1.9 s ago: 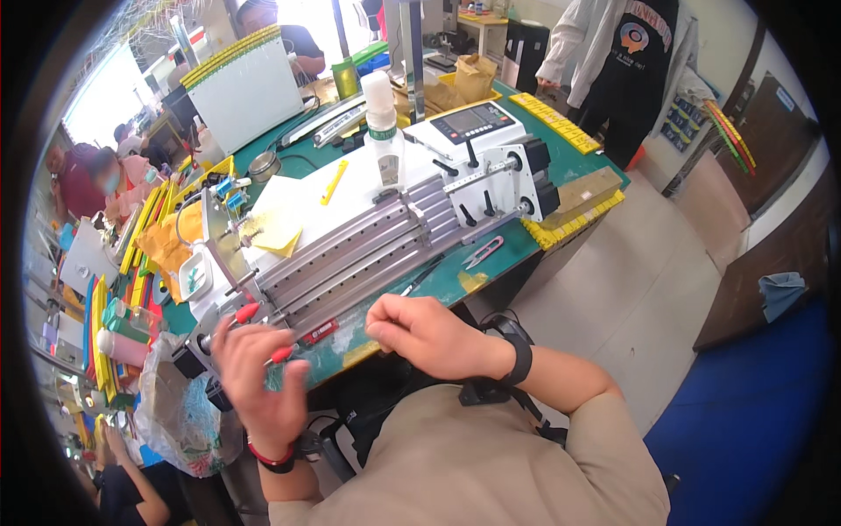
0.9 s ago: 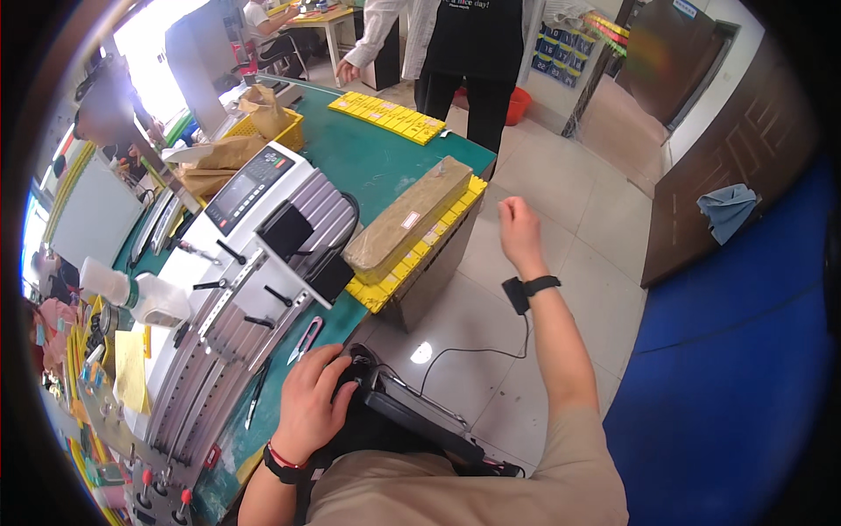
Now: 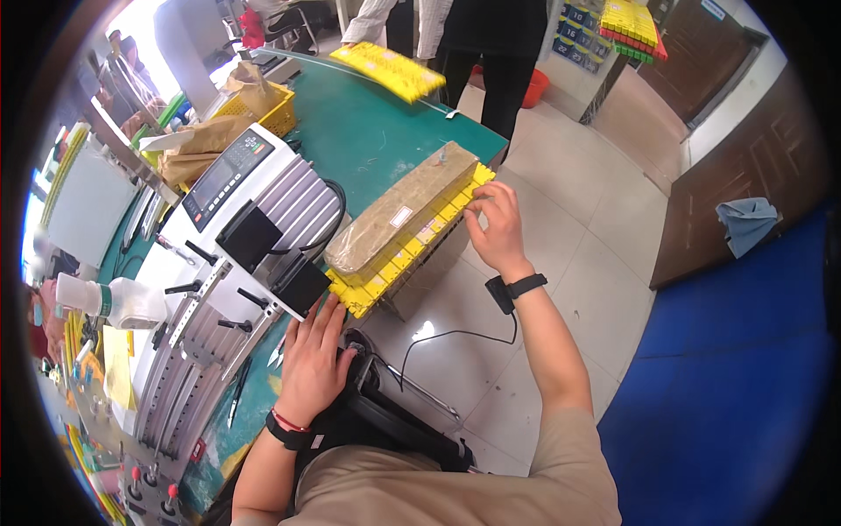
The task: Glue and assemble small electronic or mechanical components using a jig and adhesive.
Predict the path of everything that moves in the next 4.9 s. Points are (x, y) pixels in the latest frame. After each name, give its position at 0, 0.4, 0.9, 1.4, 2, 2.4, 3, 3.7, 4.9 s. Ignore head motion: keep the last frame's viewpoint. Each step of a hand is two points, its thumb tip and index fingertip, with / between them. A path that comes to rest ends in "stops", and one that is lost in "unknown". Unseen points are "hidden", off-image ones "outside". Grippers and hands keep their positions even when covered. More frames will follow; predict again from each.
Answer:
left hand: (348, 355)/(340, 306) (351, 354)/(342, 303) (352, 412)/(355, 386) (251, 459)/(238, 457) (219, 432)/(220, 429) (240, 430)/(237, 423) (207, 316)/(211, 313) (150, 514)/(167, 512) (152, 457)/(137, 456)
right hand: (470, 213)/(474, 210) (473, 205)/(477, 203) (556, 377)/(559, 372) (266, 459)/(262, 452) (225, 391)/(234, 393) (241, 259)/(251, 267) (253, 340)/(262, 349) (230, 322)/(239, 338) (143, 452)/(131, 439)

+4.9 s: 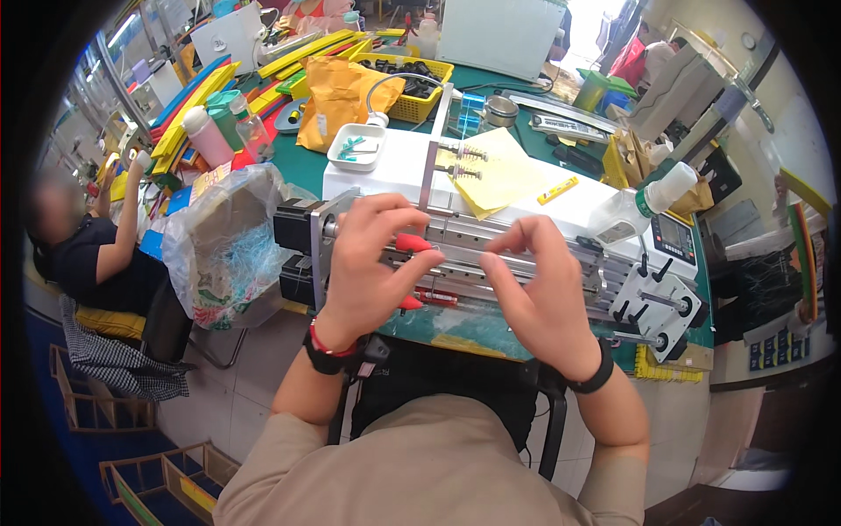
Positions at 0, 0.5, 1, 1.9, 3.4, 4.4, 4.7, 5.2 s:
left hand: (433, 257)/(420, 233) (288, 287)/(272, 286) (447, 262)/(428, 247) (448, 263)/(429, 252) (478, 319)/(476, 315) (582, 408)/(585, 398) (562, 398)/(566, 392) (552, 398)/(562, 407)
right hand: (490, 265)/(509, 247) (450, 241)/(460, 223) (479, 273)/(488, 269) (476, 324)/(485, 310) (516, 289)/(516, 283) (597, 431)/(601, 435) (697, 426)/(703, 421) (710, 480)/(715, 473)

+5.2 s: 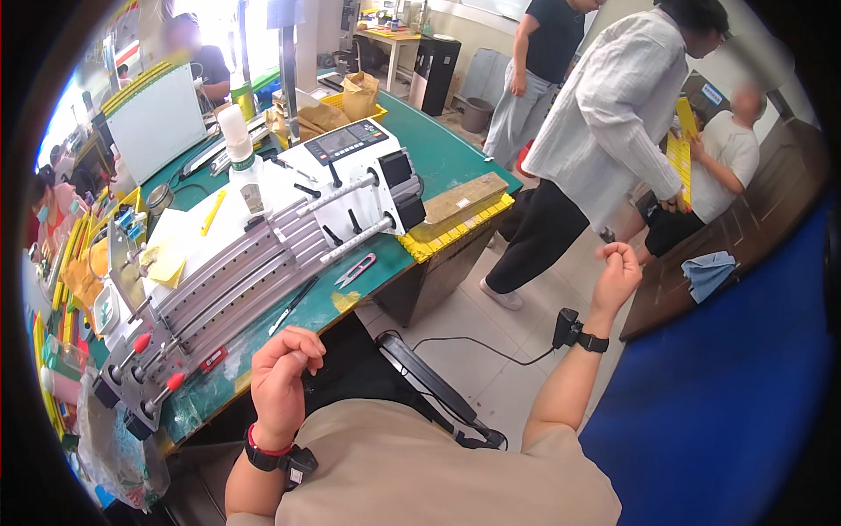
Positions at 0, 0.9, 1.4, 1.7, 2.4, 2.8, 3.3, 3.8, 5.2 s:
small white glue bottle: (234, 128) (234, 128) (234, 128) (234, 128) (165, 272) (151, 275) (153, 269) (150, 277) (187, 332)
left hand: (300, 356)/(314, 355) (285, 384)/(279, 397) (175, 399)/(173, 400) (158, 362)/(137, 353) (176, 369)/(169, 368) (186, 366)/(177, 365) (184, 367)/(174, 366) (184, 375)/(172, 375) (203, 391)/(196, 387)
right hand: (615, 255)/(611, 245) (286, 382)/(313, 400) (282, 277)/(279, 291) (263, 133)/(292, 102) (147, 291)/(147, 271) (132, 297)/(135, 272) (138, 284)/(141, 273) (138, 295)/(138, 280) (181, 351)/(178, 329)

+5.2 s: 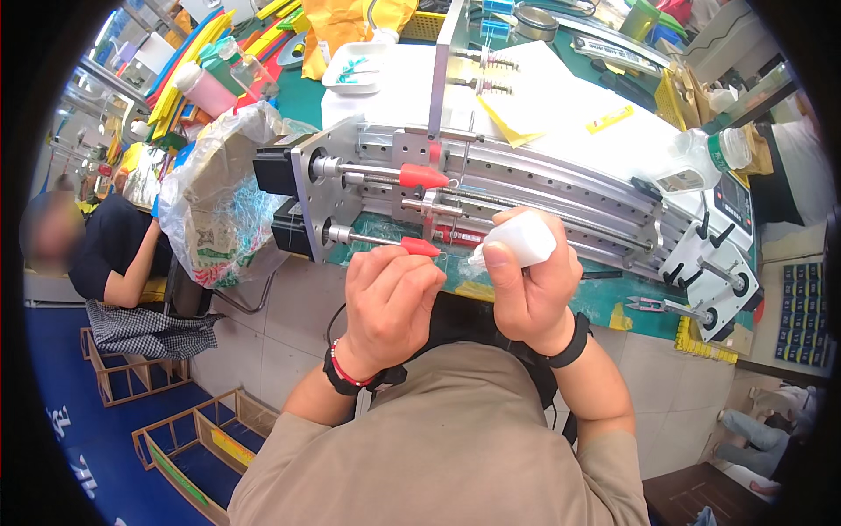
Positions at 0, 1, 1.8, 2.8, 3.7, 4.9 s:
small white glue bottle: (518, 242) (598, 266) (752, 141) stops
black craft knife: (598, 275) (598, 275) (598, 275) (545, 338) (500, 351) (538, 253)
left hand: (435, 278)/(437, 275) (438, 294)/(448, 288) (442, 271)/(446, 269) (427, 253)/(446, 242) (433, 248)/(447, 241) (437, 189)/(466, 175)
right hand: (480, 245)/(499, 216) (562, 263)/(589, 232) (609, 309)/(621, 301) (504, 319)/(514, 300) (471, 332)/(476, 318) (498, 237)/(507, 216)

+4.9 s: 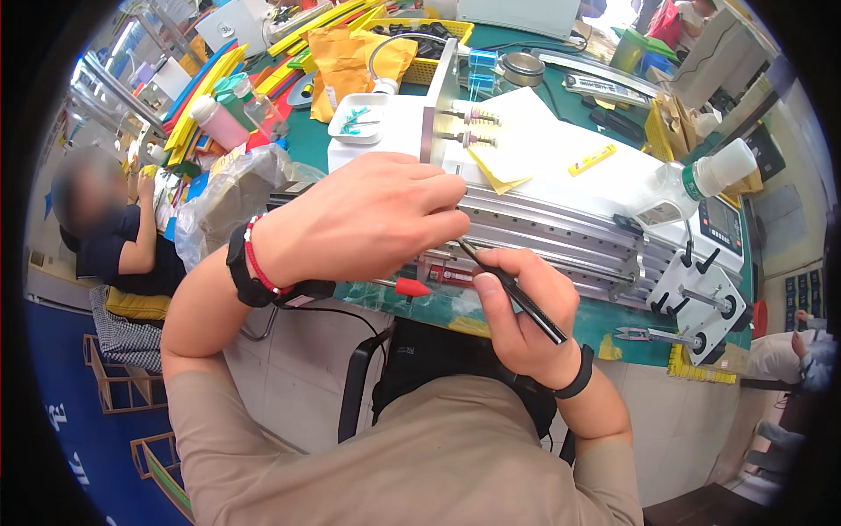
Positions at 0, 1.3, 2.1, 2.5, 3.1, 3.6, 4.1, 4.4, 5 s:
black craft knife: (513, 292) (587, 315) stops
left hand: (424, 237)/(448, 225) (381, 340)/(394, 331) (468, 347)/(473, 341) (471, 353)/(475, 345) (470, 360)/(475, 350) (475, 368)/(489, 356) (424, 361)/(449, 349) (550, 388)/(559, 372) (646, 421)/(649, 414)
right hand: (477, 278)/(484, 260) (677, 327)/(668, 321) (673, 319)/(666, 333) (679, 317)/(675, 332) (653, 330)/(646, 328) (636, 325)/(630, 324) (504, 349)/(503, 351) (564, 388)/(574, 389) (640, 421)/(647, 428)

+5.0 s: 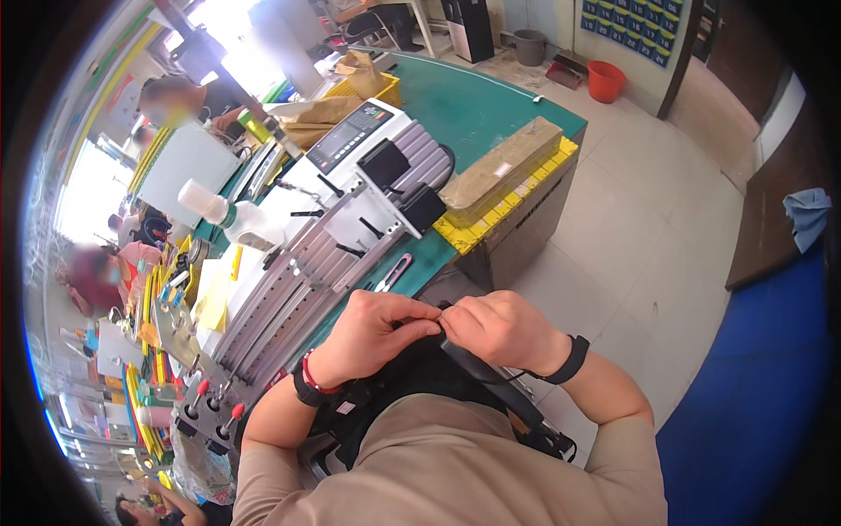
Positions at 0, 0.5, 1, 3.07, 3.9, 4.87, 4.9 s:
left hand: (435, 328)/(434, 318) (458, 292)/(459, 285) (402, 272)/(404, 263) (480, 385)/(494, 363) (409, 375)/(412, 361) stops
right hand: (455, 325)/(461, 323) (473, 291)/(479, 287) (423, 271)/(429, 268) (757, 120)/(755, 114) (554, 181)/(556, 182) (691, 193)/(686, 193) (722, 208)/(719, 209)

